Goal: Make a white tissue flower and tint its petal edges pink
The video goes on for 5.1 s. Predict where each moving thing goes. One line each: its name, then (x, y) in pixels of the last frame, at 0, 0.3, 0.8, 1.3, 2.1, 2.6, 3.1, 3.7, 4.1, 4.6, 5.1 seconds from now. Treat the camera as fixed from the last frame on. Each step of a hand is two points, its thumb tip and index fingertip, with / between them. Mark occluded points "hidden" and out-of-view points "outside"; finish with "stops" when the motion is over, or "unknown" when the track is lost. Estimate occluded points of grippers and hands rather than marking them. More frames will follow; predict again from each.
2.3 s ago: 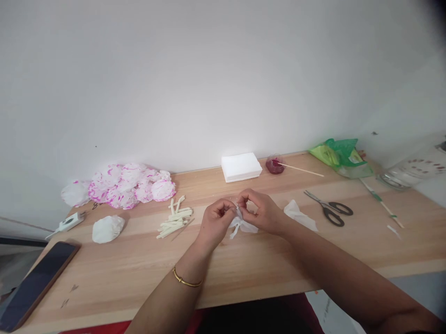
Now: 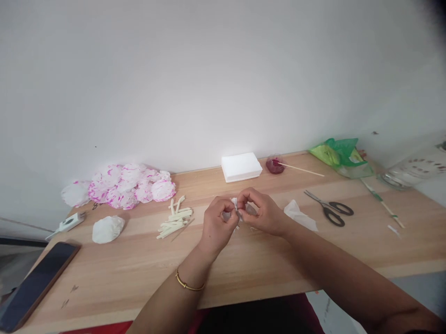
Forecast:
white tissue flower with twist tie: (236, 208) (236, 208) (236, 208) (237, 207) (234, 206) (236, 206) (233, 199) (236, 201) (234, 200) (233, 200) (238, 200)
left hand: (235, 211)/(236, 214) (236, 212)/(238, 214) (237, 213)/(242, 213) (236, 211)/(241, 212) (225, 205)/(228, 207) (230, 211)/(236, 212) (235, 206)/(232, 203) (233, 210)/(236, 205) (237, 210)/(234, 201) (224, 199)/(227, 202) (231, 205)/(232, 203)
right hand: (243, 212)/(241, 207) (243, 211)/(242, 207) (244, 211)/(242, 207) (246, 208)/(244, 203) (247, 205)/(245, 201) (242, 201)/(246, 204) (244, 204)/(246, 207) (244, 199)/(248, 202) (244, 201)/(246, 204) (244, 201)/(246, 203) (247, 194)/(248, 196)

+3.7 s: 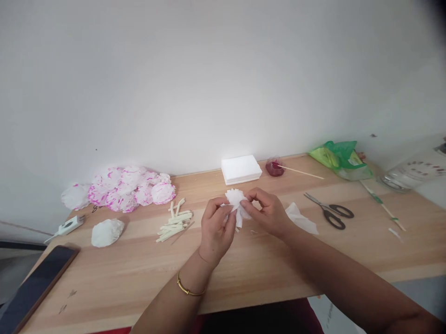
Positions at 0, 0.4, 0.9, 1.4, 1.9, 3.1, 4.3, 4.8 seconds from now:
left hand: (233, 213)/(236, 209) (237, 213)/(234, 205) (224, 203)/(227, 205) (232, 209)/(232, 206) (225, 202)/(227, 205) (236, 208)/(232, 202) (232, 205)/(230, 198) (238, 212)/(233, 199)
right hand: (244, 203)/(248, 205) (244, 204)/(246, 208) (244, 204)/(246, 206) (247, 197)/(248, 199) (245, 200)/(246, 202) (241, 207)/(239, 191) (241, 208)/(235, 195) (241, 207)/(236, 196)

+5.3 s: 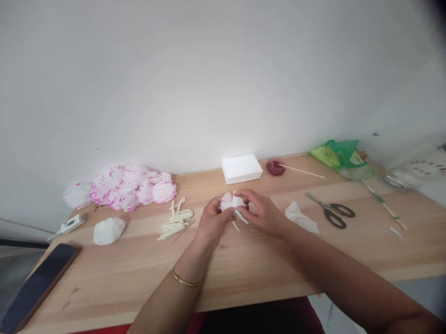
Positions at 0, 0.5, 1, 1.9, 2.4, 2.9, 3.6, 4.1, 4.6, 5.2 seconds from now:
right hand: (241, 209)/(235, 196) (240, 207)/(236, 194) (241, 207)/(235, 195) (239, 209)/(234, 197) (240, 206)/(235, 196) (239, 207)/(236, 197) (240, 207)/(235, 197) (240, 206)/(235, 197) (241, 204)/(240, 207) (245, 203)/(239, 196)

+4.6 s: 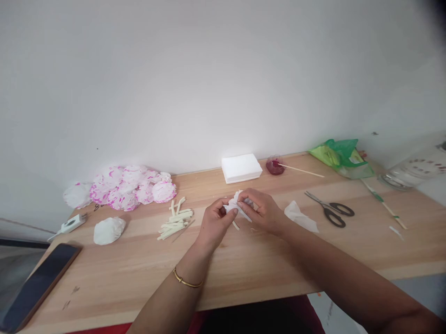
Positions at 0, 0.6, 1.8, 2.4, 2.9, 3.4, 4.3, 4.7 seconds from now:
white tissue flower with twist tie: (236, 204) (234, 200) (230, 198) (232, 200) (235, 204) (244, 212) (232, 202) (231, 202)
left hand: (238, 209)/(237, 204) (234, 207)/(236, 204) (227, 201)/(225, 200) (231, 207)/(231, 197) (233, 209)/(233, 195) (241, 217)/(241, 200) (230, 205)/(231, 199) (228, 202)/(226, 197)
right hand: (241, 204)/(240, 206) (244, 202)/(239, 195) (241, 203)/(243, 208) (239, 206)/(240, 203) (241, 202)/(242, 202) (245, 193)/(248, 198) (239, 207)/(248, 214) (239, 207)/(248, 216)

